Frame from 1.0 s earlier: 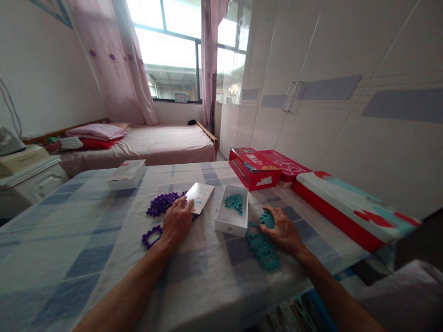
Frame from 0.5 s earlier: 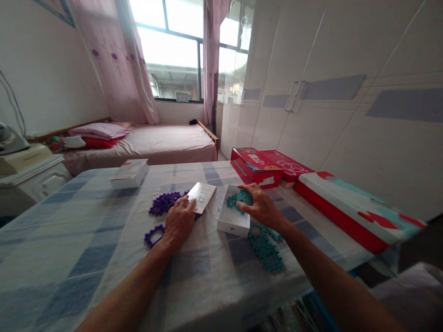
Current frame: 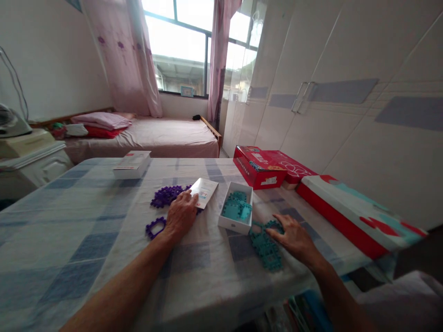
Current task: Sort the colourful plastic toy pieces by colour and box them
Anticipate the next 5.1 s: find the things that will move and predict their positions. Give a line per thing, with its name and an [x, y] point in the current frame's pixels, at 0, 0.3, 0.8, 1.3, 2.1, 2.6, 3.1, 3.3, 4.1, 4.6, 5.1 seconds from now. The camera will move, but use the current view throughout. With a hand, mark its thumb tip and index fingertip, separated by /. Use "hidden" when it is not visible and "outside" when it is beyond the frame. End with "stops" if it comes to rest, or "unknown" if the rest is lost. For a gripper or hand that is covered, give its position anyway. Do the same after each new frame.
white printed box lid: [203, 193] [203, 193] [203, 192] [203, 192] [203, 192] [203, 193] [203, 193] [202, 191] [201, 178] [211, 178] [239, 202]
teal toy piece: [274, 226] [276, 223] [240, 203] [240, 203] hidden hidden hidden hidden hidden hidden hidden
stack of teal toy pieces: [267, 252] [267, 252] [267, 252] [267, 252] [266, 248] [271, 231] [237, 206] [237, 206] [237, 206] [237, 206] hidden
teal toy frame piece: [257, 230] [257, 230] [257, 230] [257, 230] [257, 230] [257, 230] [257, 230] [257, 230] [255, 191] hidden hidden
left hand: [194, 205]/[198, 195] [194, 204]/[197, 196] [194, 205]/[198, 196] [194, 205]/[197, 196] [194, 205]/[197, 196] [194, 205]/[197, 196] [194, 204]/[197, 196] [192, 203]/[196, 194] [191, 193]/[194, 196] [200, 194]/[202, 197] [213, 195]/[215, 192]
right hand: [270, 226]/[273, 215] [269, 224]/[271, 214] [245, 206]/[246, 196] [245, 215]/[239, 208] [259, 250]/[262, 222] [270, 235]/[269, 217] [243, 194]/[249, 184] [258, 214]/[257, 207] [251, 195]/[252, 188] [246, 190]/[244, 186] [248, 192]/[248, 187]

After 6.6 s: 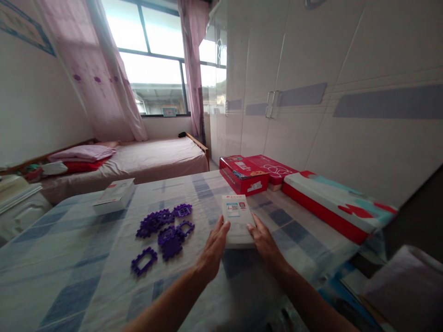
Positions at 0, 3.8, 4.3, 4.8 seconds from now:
white cardboard box: [238, 225] [300, 210] stops
white printed box lid: [237, 218] [303, 205] stops
white cardboard box: [116, 200] hidden [186, 204] [254, 231]
white lid with red logo: [114, 191] hidden [104, 234] [104, 234]

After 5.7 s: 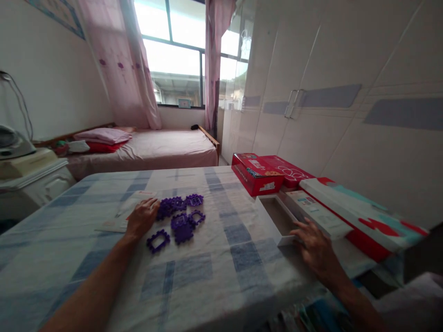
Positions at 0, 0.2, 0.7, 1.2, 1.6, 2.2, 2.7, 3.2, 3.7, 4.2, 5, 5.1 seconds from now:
bunch of purple toy pieces: [174, 205] [181, 204] [204, 208] [205, 206] [204, 208] [205, 208] [200, 213] [199, 212] [215, 198] [276, 206] [279, 216] [278, 215]
left hand: [159, 205]/[161, 203] [168, 206]/[170, 201] [196, 207]/[199, 202] [195, 214]/[199, 205] [198, 215]/[193, 206] [196, 215]/[196, 206] [190, 209]/[195, 203] [196, 217]/[198, 200] [191, 208]/[195, 197] [191, 207]/[195, 199] stops
right hand: [303, 241]/[291, 236] [296, 233]/[287, 221] [213, 209]/[215, 195] [214, 206]/[215, 195] [214, 206]/[216, 196] [219, 204]/[218, 199] [199, 213]/[199, 201] [198, 223]/[200, 206] [217, 206]/[221, 192] [279, 202]/[278, 199] [287, 211]/[281, 211] [285, 211]/[280, 210]

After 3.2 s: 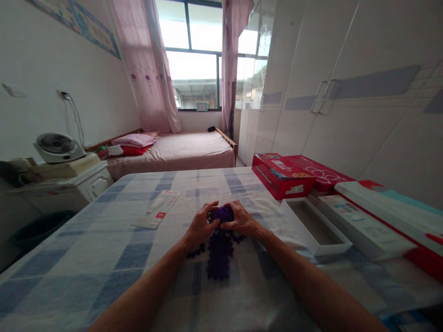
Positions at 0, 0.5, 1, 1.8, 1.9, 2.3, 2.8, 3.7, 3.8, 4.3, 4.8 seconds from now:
bunch of purple toy pieces: [222, 214] [239, 200] [307, 212] [311, 223] [310, 222] [311, 226] [309, 222] [314, 229] stops
purple toy frame piece: [237, 235] [237, 235] [237, 235] [237, 235] [237, 235] [237, 235] [237, 235] [242, 233] [243, 234] [220, 244] [220, 245]
left hand: [219, 219]/[221, 202] [215, 210]/[218, 199] [214, 209]/[218, 201] [213, 208]/[218, 203] [213, 208]/[218, 203] [212, 208]/[219, 205] [212, 208]/[219, 206] [196, 198]/[205, 203] stops
right hand: [221, 226]/[222, 208] [241, 209]/[245, 195] [311, 208]/[309, 204] [321, 219]/[314, 217] [320, 218]/[312, 217] [327, 230]/[323, 231] [313, 217]/[311, 217] [241, 237]/[236, 227] [241, 233]/[241, 229] [219, 259]/[219, 240] [218, 260]/[216, 237]

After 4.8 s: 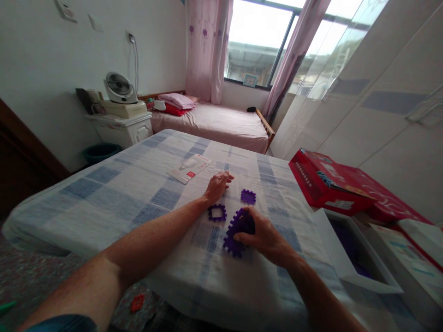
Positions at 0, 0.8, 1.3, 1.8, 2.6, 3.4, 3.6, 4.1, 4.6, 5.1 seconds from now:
stack of purple toy pieces: [238, 234] [225, 222] [368, 236] [355, 246] stops
right hand: [238, 234]/[240, 214] [223, 221]/[227, 213] [366, 230]/[366, 221] [364, 231]/[356, 225] [361, 240]/[348, 232] [357, 246]/[348, 241] [357, 252]/[355, 253] [342, 229]/[341, 225] [269, 207]/[268, 195] [248, 199]/[248, 200]

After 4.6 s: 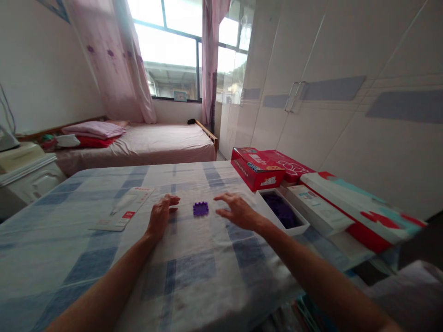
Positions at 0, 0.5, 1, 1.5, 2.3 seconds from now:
white lid with red logo: [124, 208] [124, 208] [124, 208] [124, 208] [134, 202]
solid purple square piece: [201, 209] [199, 210] [274, 196] hidden hidden
left hand: [171, 194]/[180, 200] [171, 194]/[180, 200] [172, 194]/[180, 200] [171, 195]/[180, 201] [145, 205]/[127, 207]
right hand: [217, 211]/[214, 200] [199, 212]/[201, 212] [278, 188]/[274, 186] [282, 202]/[277, 199] [245, 228]/[235, 226]

